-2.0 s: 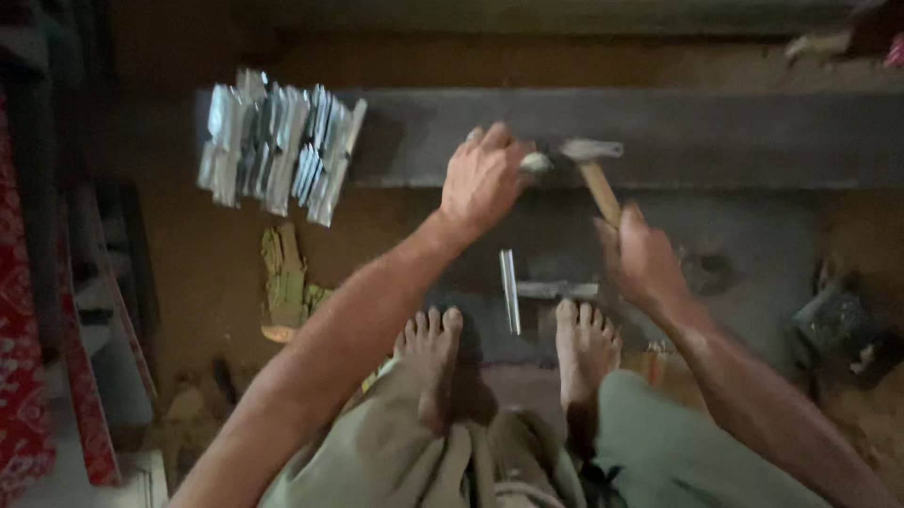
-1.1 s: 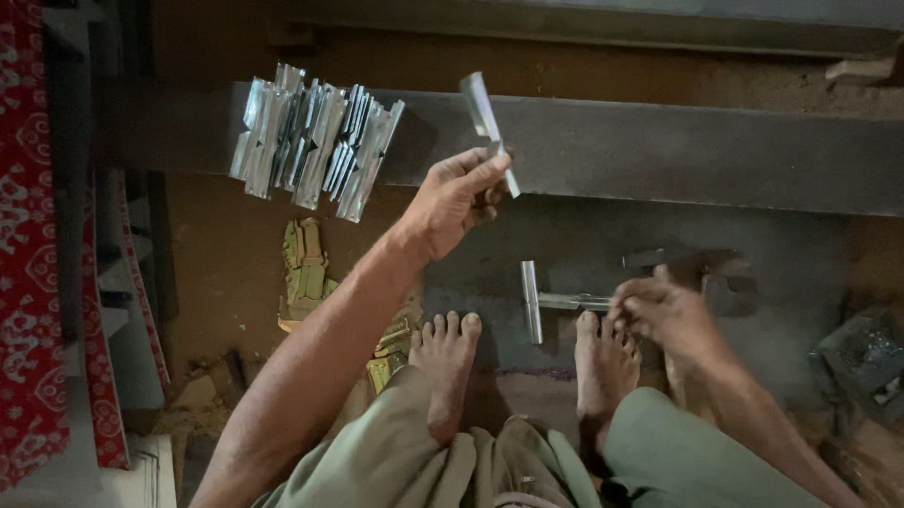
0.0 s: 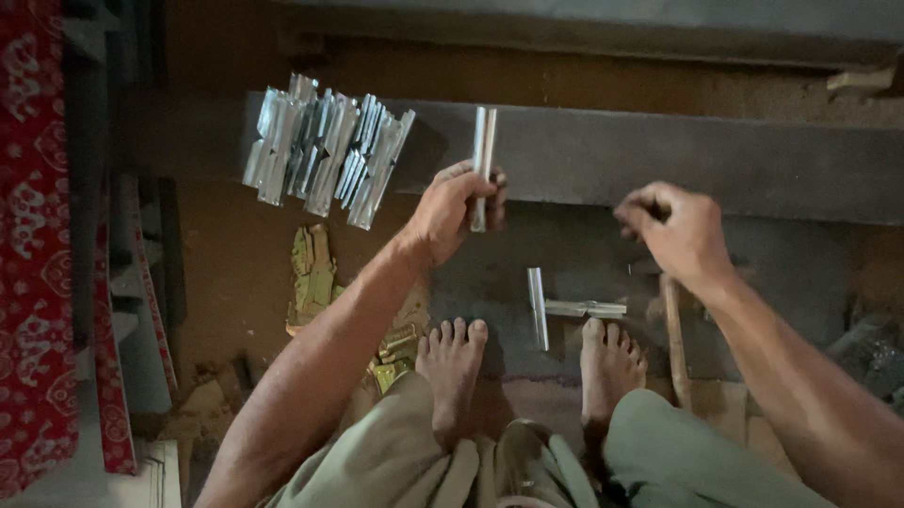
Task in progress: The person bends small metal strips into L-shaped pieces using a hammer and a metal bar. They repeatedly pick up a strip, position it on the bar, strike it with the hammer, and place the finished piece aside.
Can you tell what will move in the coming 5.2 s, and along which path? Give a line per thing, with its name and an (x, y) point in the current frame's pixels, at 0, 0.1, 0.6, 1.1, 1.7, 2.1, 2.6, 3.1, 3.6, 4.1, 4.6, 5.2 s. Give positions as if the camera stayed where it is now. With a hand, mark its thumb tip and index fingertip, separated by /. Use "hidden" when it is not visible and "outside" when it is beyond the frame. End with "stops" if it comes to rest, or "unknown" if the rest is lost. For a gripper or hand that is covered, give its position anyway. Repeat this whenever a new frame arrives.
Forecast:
hammer with wooden handle: (672, 317) (672, 317) (672, 317) (690, 306) (577, 197) (592, 190) (705, 212) (670, 197) (655, 199) (662, 213) (685, 240) (674, 366)
notched shiny metal strip: (482, 167) (467, 170) (488, 144) (503, 174) (504, 176) (509, 175) (564, 174) (565, 176) (566, 177) (570, 177) (558, 180) (276, 106)
left hand: (491, 178)/(502, 179) (491, 170)/(488, 181) (491, 160)/(488, 149) (506, 190)/(504, 152) (519, 187)/(516, 161) (516, 190)/(513, 162) (574, 189)/(575, 158) (572, 192)/(572, 162) (574, 192)/(580, 163) (567, 193)/(575, 166) (561, 199)/(564, 167) (331, 139)/(295, 98)
right hand: (625, 214)/(624, 208) (614, 184)/(619, 177) (665, 216)/(669, 212) (692, 350)/(707, 355) (615, 252)/(625, 258) (622, 242)/(631, 245) (699, 277)/(703, 292) (675, 266)/(688, 280) (671, 264)/(682, 281) (684, 264)/(674, 281) (678, 291)/(664, 312) (615, 302)/(618, 283)

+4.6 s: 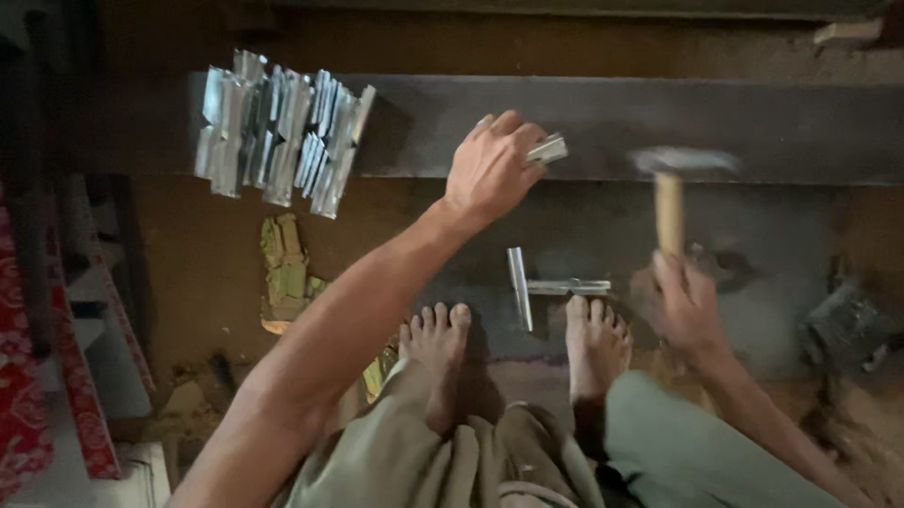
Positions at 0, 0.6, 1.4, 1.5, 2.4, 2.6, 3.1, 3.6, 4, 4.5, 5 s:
hammer with wooden handle: (670, 209) (660, 338) (660, 338) (660, 338) (660, 338) (660, 338) (672, 278) (565, 170) (606, 154) (680, 175) (631, 179)
notched shiny metal strip: (537, 152) (229, 87) hidden hidden hidden hidden hidden hidden hidden hidden hidden
notched shiny metal strip: (568, 286) (568, 286) (521, 235) (507, 224) (496, 159) (496, 157) (498, 155) (500, 157) (496, 153) (541, 154) (544, 155)
left hand: (541, 172)/(542, 138) (293, 120)/(249, 76) (525, 234)/(530, 200) (507, 225)/(515, 208) (497, 177)/(498, 138) (500, 177)/(499, 137) (506, 170)/(501, 139) (506, 169)/(503, 137) (503, 168)/(498, 137) (551, 171)/(550, 138) (546, 170)/(547, 139)
right hand: (663, 261)/(651, 283) (601, 275)/(604, 255) (576, 234)/(561, 211) (601, 233)/(587, 218) (574, 159)/(580, 146) (667, 191)/(673, 192) (691, 331)/(701, 332) (614, 233)/(630, 240) (634, 216)/(642, 227) (685, 249)/(691, 259) (656, 248)/(672, 259)

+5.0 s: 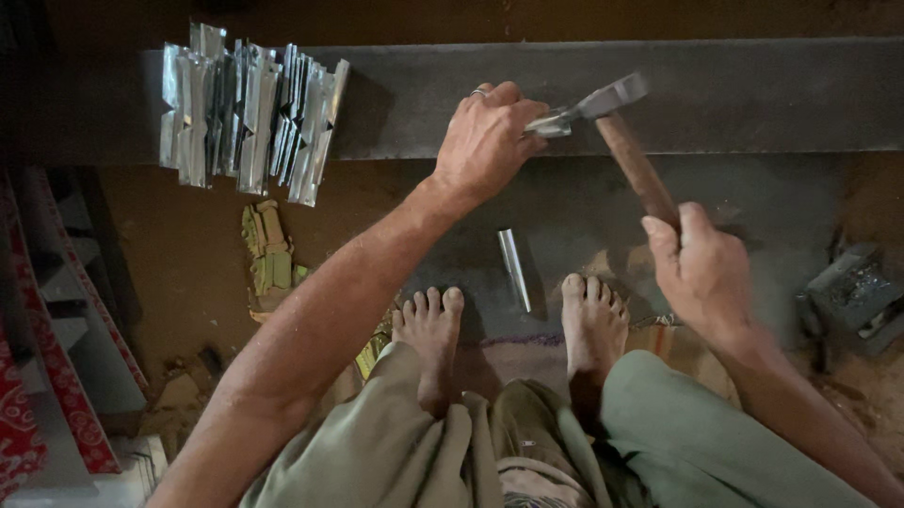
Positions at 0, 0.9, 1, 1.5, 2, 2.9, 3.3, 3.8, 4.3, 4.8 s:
hammer with wooden handle: (629, 152) (613, 158) (638, 168) (612, 167) (654, 272) (654, 272) (654, 272) (657, 253) (606, 154) (612, 134)
notched shiny metal strip: (537, 127) (537, 130) (538, 129) (540, 126) (483, 128) (476, 122) (484, 121) (487, 126) (490, 127) (494, 123)
left hand: (539, 144)/(540, 110) (537, 148)/(541, 116) (538, 149)/(541, 114) (539, 145)/(539, 118) (446, 109)/(491, 77) (441, 154)/(435, 119) (486, 149)/(478, 84) (501, 145)/(493, 109) stops
right hand: (654, 223)/(670, 233) (639, 230)/(646, 253) (637, 235)/(640, 255) (622, 212)/(636, 227) (706, 255)/(688, 250) (596, 132)/(597, 122) (585, 122)/(586, 112) (673, 306)/(693, 308) (630, 218)/(644, 223) (634, 196)/(647, 208)

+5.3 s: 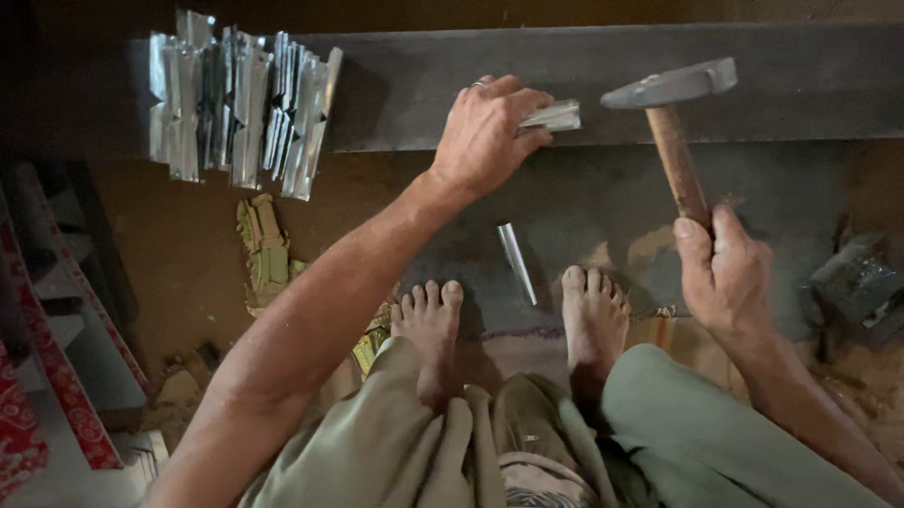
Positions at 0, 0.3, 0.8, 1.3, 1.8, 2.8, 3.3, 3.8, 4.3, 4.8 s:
hammer with wooden handle: (674, 152) (643, 148) (628, 146) (732, 165) (657, 231) (676, 268) (676, 268) (676, 268) (676, 268) (670, 255)
notched shiny metal strip: (537, 119) (535, 119) (537, 121) (539, 120) (320, 33) hidden hidden hidden hidden hidden
notched shiny metal strip: (517, 262) (517, 262) (517, 262) (517, 262) (517, 262) (501, 256) (518, 132) (503, 116) (499, 123) (493, 124)
left hand: (545, 141)/(545, 103) (542, 138)/(542, 101) (538, 140)/(542, 103) (538, 143)/(538, 106) (381, 160)/(369, 134) (498, 258)/(497, 242) (513, 155)/(511, 115) (500, 140)/(506, 95) (504, 143)/(508, 105) (504, 142)/(505, 106)
right hand: (684, 223)/(694, 228) (654, 217)/(670, 222) (650, 221)/(671, 229) (734, 221)/(714, 222) (661, 275)/(647, 300) (833, 283)/(836, 281) (835, 214)/(835, 203) (593, 124)/(591, 116) (684, 162)/(672, 149) (684, 288)/(689, 283)

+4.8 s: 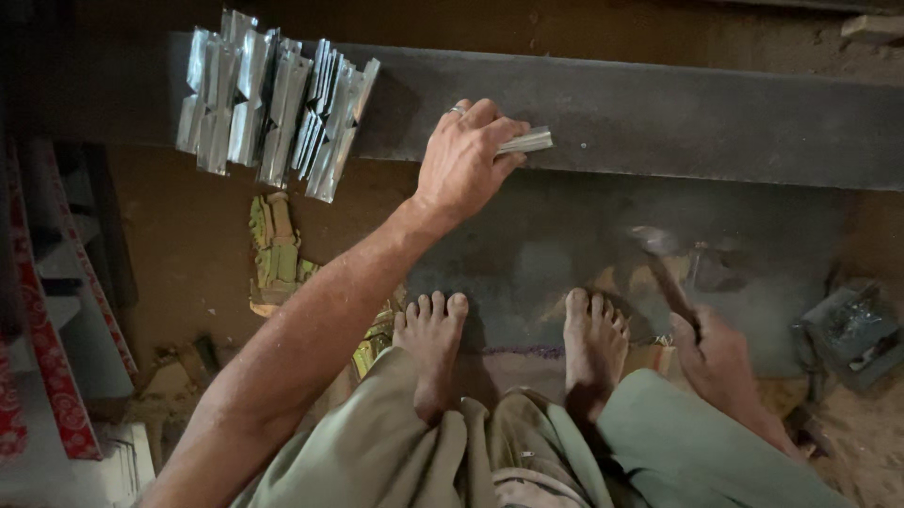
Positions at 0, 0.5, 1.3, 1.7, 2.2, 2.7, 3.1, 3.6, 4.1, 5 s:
hammer with wooden handle: (668, 285) (599, 171) (671, 189) (642, 179) (684, 178) (671, 178) (641, 207) (576, 304) (580, 285) (573, 297)
notched shiny metal strip: (511, 144) (515, 143) (547, 148) (550, 150) (551, 149) (552, 148) (543, 142) (512, 155) (490, 133) (493, 141)
left hand: (518, 163)/(522, 128) (519, 161)/(525, 125) (550, 168)/(555, 131) (548, 169)/(555, 132) (548, 169)/(557, 134) (547, 169)/(556, 134) (543, 166)/(538, 127) (492, 153)/(513, 152) (485, 151)/(492, 114) (505, 158)/(504, 126)
right hand: (679, 319)/(684, 314) (622, 231)/(635, 233) (676, 249)/(684, 255) (655, 240)/(670, 249) (673, 223)/(695, 231) (682, 237)/(671, 244) (630, 253)/(640, 260) (628, 277)/(614, 268) (629, 223)/(618, 216) (612, 322)/(618, 303)

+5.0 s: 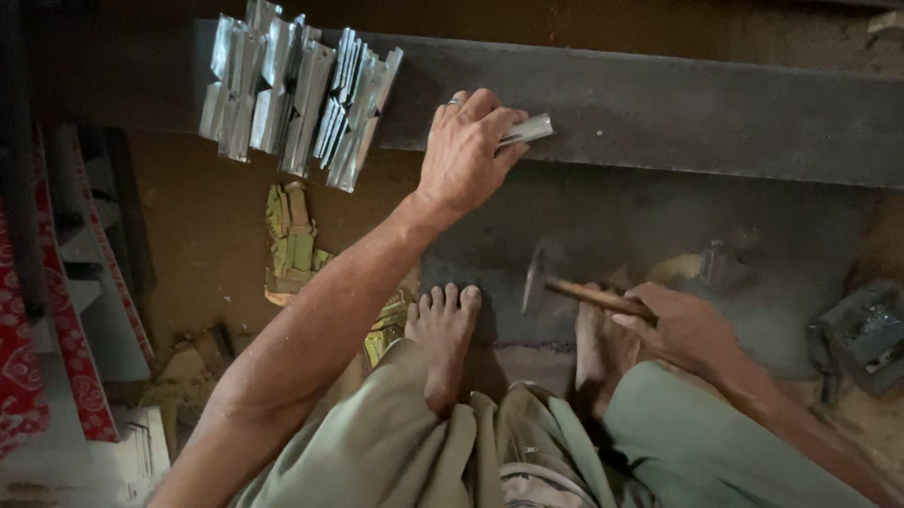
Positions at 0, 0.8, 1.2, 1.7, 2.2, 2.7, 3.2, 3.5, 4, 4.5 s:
hammer with wooden handle: (583, 294) (616, 148) (695, 175) (649, 168) (665, 170) (829, 235) (748, 297) (778, 294) stops
notched shiny metal strip: (511, 134) (512, 133) (560, 136) (563, 140) (566, 139) (567, 139) (508, 120) stops
left hand: (521, 152)/(521, 120) (519, 148)/(519, 113) (564, 155)/(568, 118) (561, 159)/(569, 119) (559, 159)/(569, 124) (556, 165)/(565, 128) (422, 257)/(418, 223) (446, 337)/(443, 317) (434, 337)/(428, 322) (400, 264)/(393, 254)
right hand: (623, 319)/(629, 300) (642, 208)/(651, 216) (697, 240)/(698, 252) (667, 233)/(683, 244) (672, 235)/(690, 246) (720, 232)/(710, 235) (717, 339)/(730, 349) (591, 330)/(596, 328) (587, 343)/(591, 337) (559, 309)/(565, 289)

